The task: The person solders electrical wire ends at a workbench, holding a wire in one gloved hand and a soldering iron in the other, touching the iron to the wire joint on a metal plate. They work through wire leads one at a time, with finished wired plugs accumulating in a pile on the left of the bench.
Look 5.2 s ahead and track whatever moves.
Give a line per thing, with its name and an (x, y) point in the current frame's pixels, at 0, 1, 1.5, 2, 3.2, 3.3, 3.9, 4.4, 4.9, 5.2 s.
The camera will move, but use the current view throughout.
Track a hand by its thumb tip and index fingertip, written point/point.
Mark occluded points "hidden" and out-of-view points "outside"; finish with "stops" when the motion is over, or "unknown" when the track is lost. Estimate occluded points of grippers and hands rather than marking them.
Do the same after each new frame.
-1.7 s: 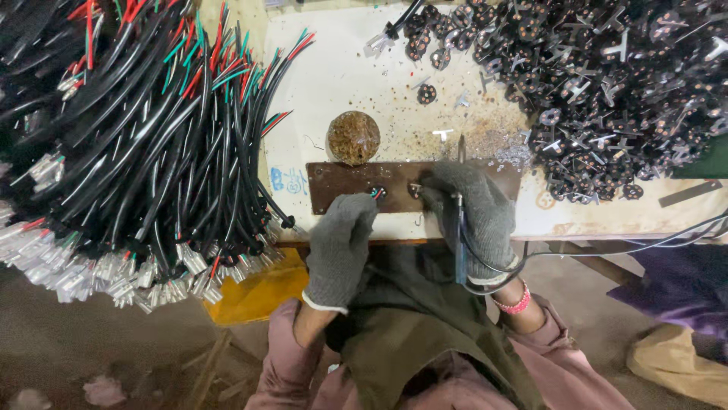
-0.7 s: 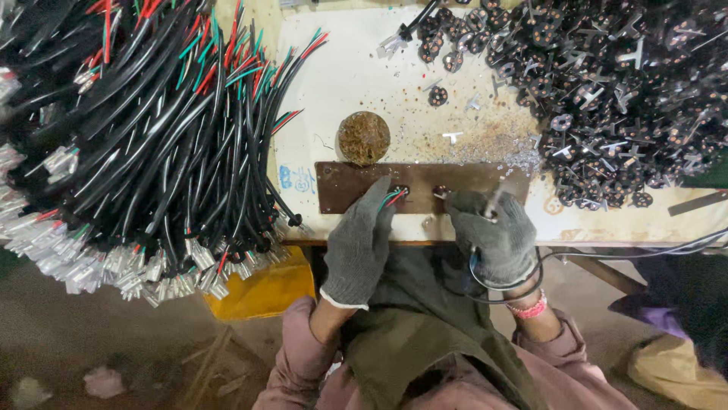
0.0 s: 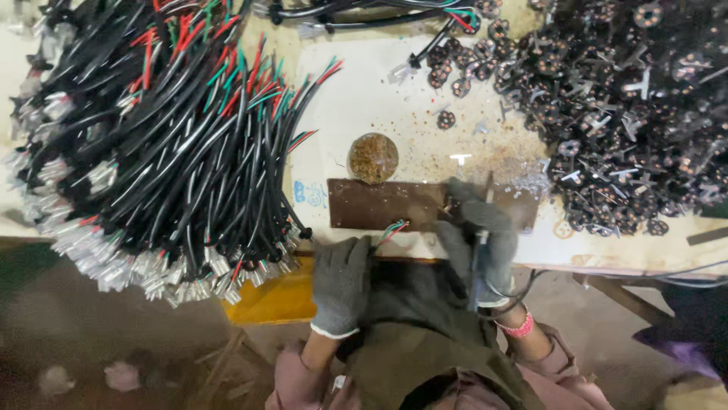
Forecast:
blue-handled soldering iron: (481, 241) (508, 242) (487, 274) (484, 266) (492, 271) (478, 269) (484, 267) (492, 259) (496, 258) (501, 262)
black cable with round contact disc attached: (383, 238) (451, 210) hidden hidden hidden hidden hidden hidden hidden hidden
black cable with red and green leads: hidden hidden (412, 242) (421, 253) (423, 250) (416, 244) (429, 258) (428, 256) (433, 252) (387, 224)
left hand: (381, 256)/(379, 227) (369, 267)/(376, 236) (404, 250)/(405, 245) (415, 264)/(413, 250) (417, 265)/(416, 252) (411, 257)/(410, 246) (420, 272)/(419, 258) (420, 266)/(420, 256) (426, 264)/(428, 258) (388, 224)/(383, 220)
right hand: (443, 225)/(468, 209) (472, 222)/(467, 216) (456, 245)/(468, 231) (436, 254)/(454, 233) (434, 253)/(459, 238) (432, 257)/(455, 234) (438, 269)/(457, 230) (451, 251)/(463, 226) (442, 256)/(464, 236) (457, 235)/(491, 222)

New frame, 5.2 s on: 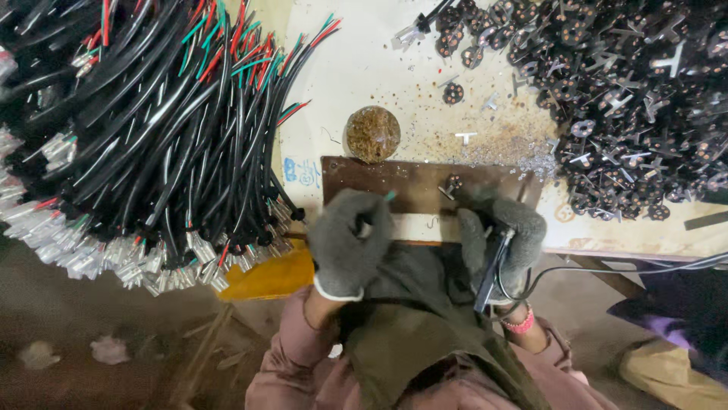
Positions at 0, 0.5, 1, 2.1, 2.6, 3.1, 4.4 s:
blue-handled soldering iron: (500, 245) (480, 229) (482, 269) (469, 264) (463, 266) (468, 258) (513, 277)
black cable with red and green leads: (383, 204) (391, 205) (418, 197) (422, 202) (422, 203) (422, 201) (416, 202)
small round black contact disc: (452, 184) (440, 189) (427, 191) (429, 194) (428, 194) (428, 192) (420, 196)
left hand: (385, 204)/(379, 200) (386, 203)/(381, 198) (421, 205)/(416, 198) (423, 210)/(421, 197) (421, 220)/(422, 196) (424, 211)/(421, 198) (420, 215)/(410, 206)
right hand: (455, 216)/(493, 204) (457, 202)/(477, 182) (467, 237)/(471, 224) (445, 251)/(452, 236) (449, 248)/(451, 234) (446, 249)/(455, 235) (471, 239)/(474, 246)

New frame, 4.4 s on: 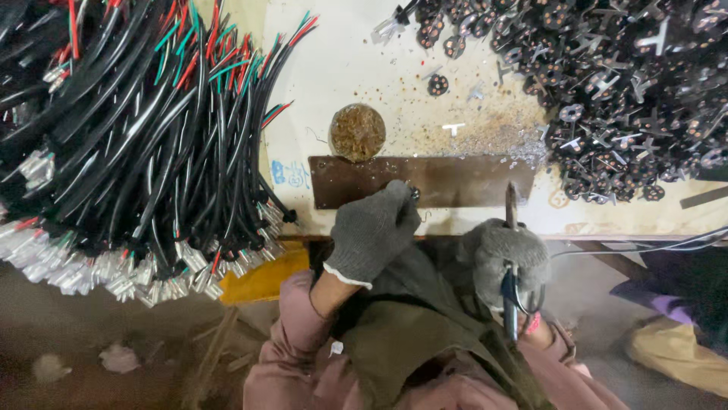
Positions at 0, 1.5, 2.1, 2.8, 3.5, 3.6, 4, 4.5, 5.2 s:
blue-handled soldering iron: (511, 268) (469, 241) (475, 240) (493, 246) (462, 242) (450, 238) (453, 236) (453, 230) (467, 260)
black cable with red and green leads: (409, 198) (402, 209) (404, 217) (334, 181) (383, 212) (407, 223) (411, 202) stops
small round black contact disc: (413, 192) (407, 191) (399, 198) (317, 166) (383, 197) (403, 204) (414, 191) stops
left hand: (415, 211)/(404, 203) (403, 219)/(392, 211) (403, 231)/(403, 219) (351, 187)/(346, 185) (387, 228)/(385, 223) (404, 233)/(399, 227) (408, 216)/(409, 201) (405, 204)/(402, 194) (409, 203)/(403, 190)
right hand: (466, 232)/(470, 240) (435, 231)/(444, 207) (429, 225)/(455, 197) (453, 216)/(472, 211) (430, 218)/(439, 207) (431, 223)/(426, 206) (432, 210)/(436, 193) (419, 208)/(432, 189) (445, 242)/(449, 224)

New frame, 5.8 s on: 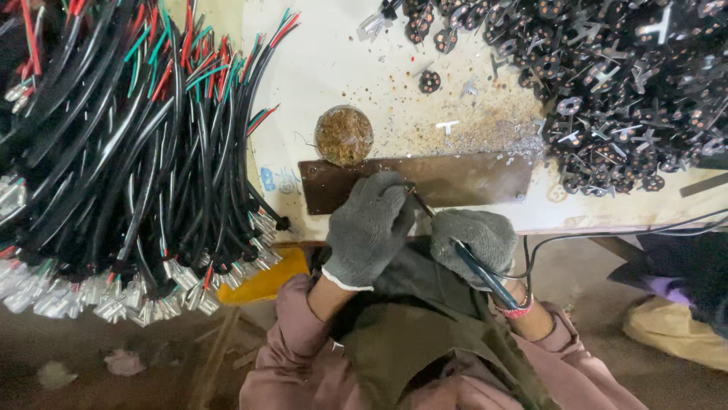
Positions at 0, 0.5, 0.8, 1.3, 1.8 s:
right hand: (435, 239)/(441, 226) (439, 232)/(445, 220) (433, 235)/(438, 223) (433, 232)/(437, 222) (450, 234)/(455, 226)

